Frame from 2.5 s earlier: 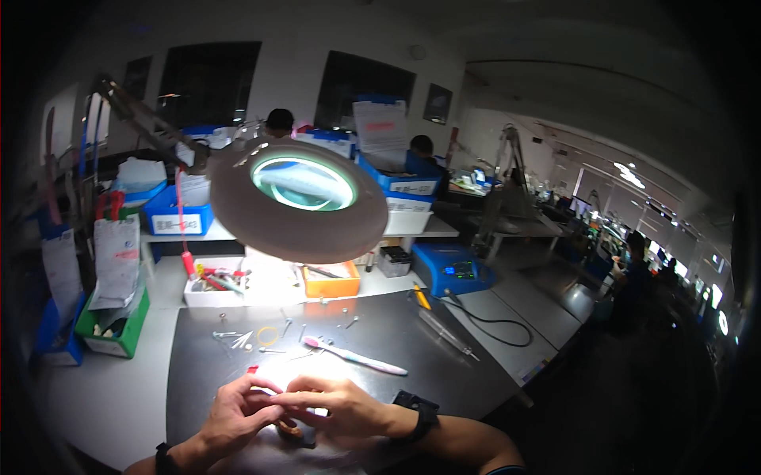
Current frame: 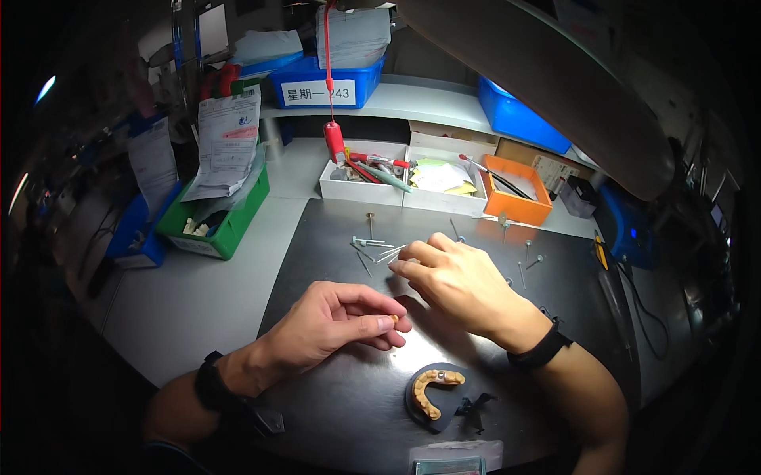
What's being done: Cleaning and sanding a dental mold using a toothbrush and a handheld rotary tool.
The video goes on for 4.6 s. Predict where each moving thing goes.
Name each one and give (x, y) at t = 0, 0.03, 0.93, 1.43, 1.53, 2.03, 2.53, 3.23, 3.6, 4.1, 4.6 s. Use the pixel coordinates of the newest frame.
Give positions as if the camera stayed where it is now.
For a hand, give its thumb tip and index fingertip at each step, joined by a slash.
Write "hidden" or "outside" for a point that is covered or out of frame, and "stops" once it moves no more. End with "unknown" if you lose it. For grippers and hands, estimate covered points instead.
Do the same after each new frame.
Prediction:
small tan tooth die: (395, 318) (395, 317) (427, 362) (434, 369) (428, 363) (400, 322) (407, 334) (418, 343) (411, 357) (399, 382) (380, 417)
left hand: (388, 321)/(403, 313) (388, 318)/(405, 310) (417, 362)/(436, 350) (417, 379)/(437, 357) (415, 370)/(435, 354) (398, 329)/(419, 310) (399, 339)/(419, 326) (426, 349)/(440, 341) (425, 349)/(435, 349) (437, 357)/(448, 352) (167, 414)/(187, 359)
right hand: (418, 285)/(405, 270) (411, 284)/(398, 268) (472, 378)/(461, 363) (471, 381)/(459, 362) (473, 378)/(459, 361) (468, 384)/(465, 359) (461, 391)/(461, 372) (495, 359)/(485, 343) (496, 354)/(481, 348) (502, 346)/(489, 330) unknown

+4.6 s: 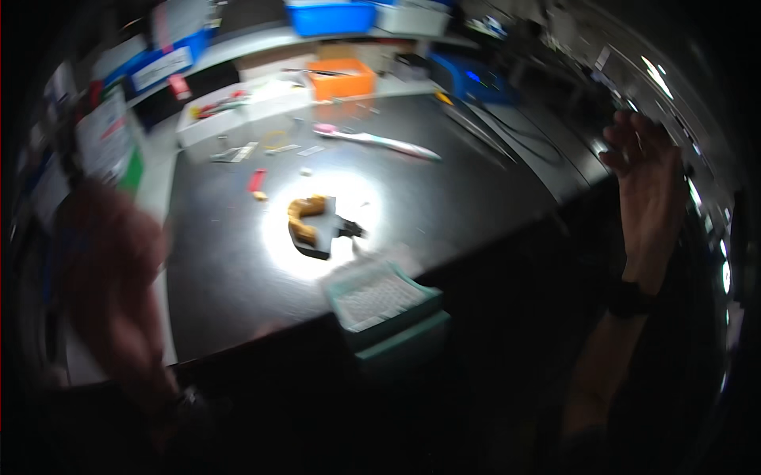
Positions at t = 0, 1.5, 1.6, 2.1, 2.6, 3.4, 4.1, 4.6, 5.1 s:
left hand: (115, 245)/(131, 182) (677, 249)/(677, 249) (678, 233)/(679, 235) (679, 200)/(679, 200) (667, 182)/(667, 182) (655, 165)/(654, 166) (640, 148)/(637, 148) (634, 147)/(634, 148) (634, 149)/(632, 150)
right hand: (678, 162)/(630, 122) (726, 302)/(719, 292) (725, 273)/(717, 264) (721, 202)/(718, 197) (702, 172)/(701, 173) (676, 150)/(675, 151) (645, 153)/(643, 153) (641, 154)/(639, 154) (645, 142)/(645, 144)

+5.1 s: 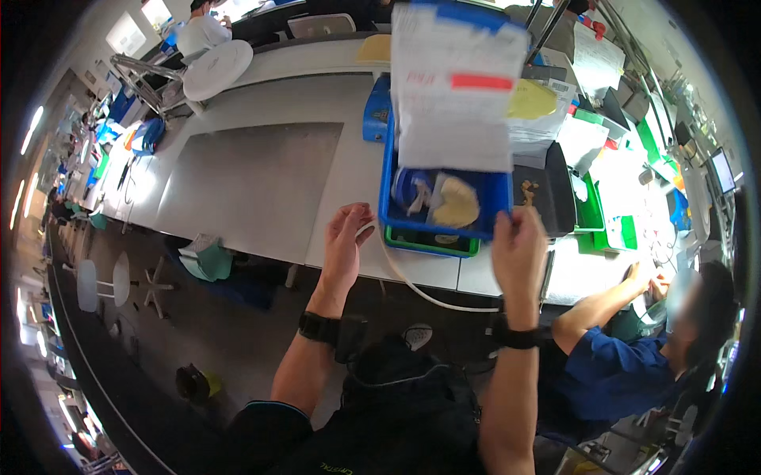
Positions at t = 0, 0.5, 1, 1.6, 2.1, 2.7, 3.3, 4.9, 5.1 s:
blue tray with paperwork and dental cast: (447, 178) (518, 153) (508, 161) (443, 209) (280, 243) hidden hidden hidden hidden
left hand: (353, 206)/(366, 206) (407, 205)/(412, 200) (424, 224)/(424, 217) (327, 317)/(326, 310) (235, 370)/(234, 363) (124, 318)/(123, 308) (85, 227)/(86, 221) (104, 265)/(113, 266) (106, 259)/(110, 258)
right hand: (504, 213)/(511, 224) (587, 202)/(584, 221) (585, 204)/(587, 227) (492, 229)/(497, 239) (258, 305)/(266, 286) (92, 292)/(91, 306) (78, 217)/(82, 216) (97, 260)/(98, 262) (101, 259)/(102, 261)

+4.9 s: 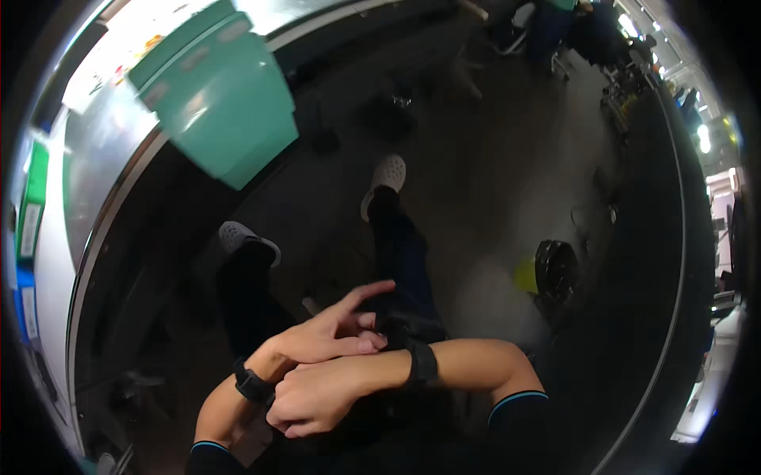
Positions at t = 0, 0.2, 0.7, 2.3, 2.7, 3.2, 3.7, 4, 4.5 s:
dental arch model on black base: (164, 83) (164, 83) (164, 83) (164, 83) (164, 83) (164, 83) (164, 83) (167, 82) (189, 81)
left hand: (380, 345)/(394, 293) (372, 306)/(395, 252) (405, 281)/(409, 266) (378, 341)/(397, 324) (400, 308)/(424, 290) (74, 210)/(69, 115) (136, 123)/(149, 65) (162, 99)/(160, 76) (182, 106)/(176, 71)
right hand: (297, 433)/(301, 428) (301, 406)/(305, 407) (327, 384)/(327, 383) (330, 400)/(328, 400) (330, 382)/(326, 380) outside outside (203, 2)/outside (207, 66)/(192, 58)

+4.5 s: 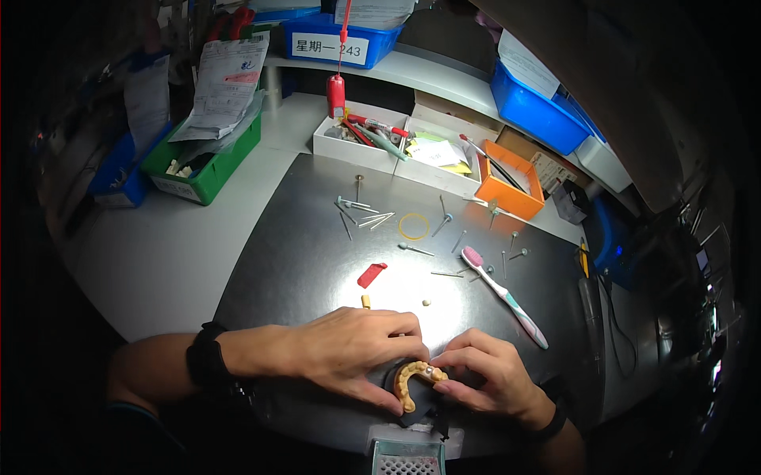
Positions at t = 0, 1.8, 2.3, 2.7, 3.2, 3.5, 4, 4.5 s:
small tan tooth die: (366, 302) (366, 302) (366, 302) (394, 317) (400, 320) (404, 322) (411, 325) (411, 325)
small white dental crown: (426, 302) (426, 302) (426, 302) (426, 305) (435, 361) (442, 355) (438, 366) (439, 366)
left hand: (394, 407)/(419, 359) (407, 412)/(440, 356) (362, 286)/(374, 278) (380, 328)/(385, 316) (415, 415)/(424, 357) (425, 408)/(434, 344) (421, 415)/(435, 355) (426, 415)/(437, 359)
right hand: (436, 390)/(437, 365) (439, 382)/(444, 354) (470, 345)/(470, 330) (430, 318)/(433, 302) (445, 370)/(440, 358) (451, 359)/(448, 350) (449, 373)/(445, 358) (443, 378)/(445, 361)

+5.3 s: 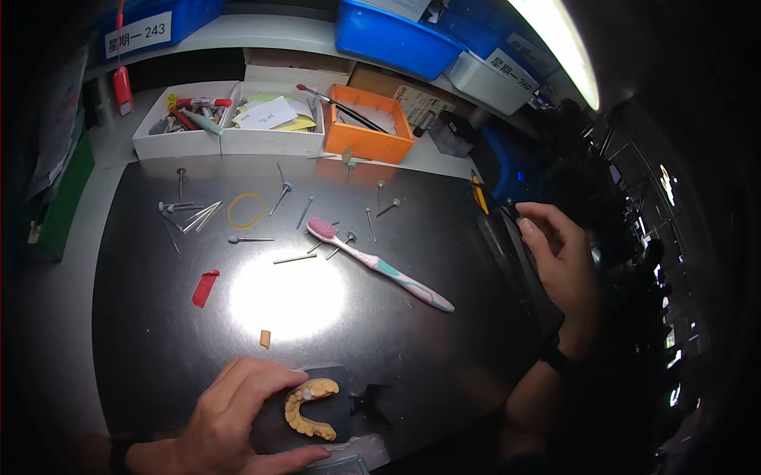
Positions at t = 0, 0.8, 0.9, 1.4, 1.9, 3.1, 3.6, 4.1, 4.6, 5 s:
dental arch model on black base: (314, 407) (322, 431) stops
pink and teal toothbrush: (380, 265) (380, 265) (380, 265) (380, 265) (380, 265) (380, 265) (380, 265) (379, 258) (449, 229) (467, 227)
handheld rotary tool: (514, 243) (482, 221) (473, 230) (414, 266) (368, 295) (362, 288) (415, 267) (415, 281) (467, 229) (452, 248)
thin metal bur: hidden (402, 285) (408, 315) (345, 181) (265, 247) (235, 247) stops
left hand: (324, 454)/(298, 379) (408, 343)/(401, 236) (447, 337)/(431, 198) (411, 192)/(422, 214) (266, 207)/(241, 249) (169, 204)/(180, 189) (168, 228)/(179, 187) (161, 225)/(166, 153) (166, 218)/(179, 193) (190, 229)/(195, 206)
right hand: (522, 222)/(519, 210) (487, 231)/(514, 185) (486, 231)/(512, 191) (384, 281)/(407, 243) (359, 359)/(366, 332) (359, 338)/(362, 321) (391, 316)/(392, 273) (396, 335)/(392, 286) (448, 260)/(451, 253) (440, 295)/(435, 260)

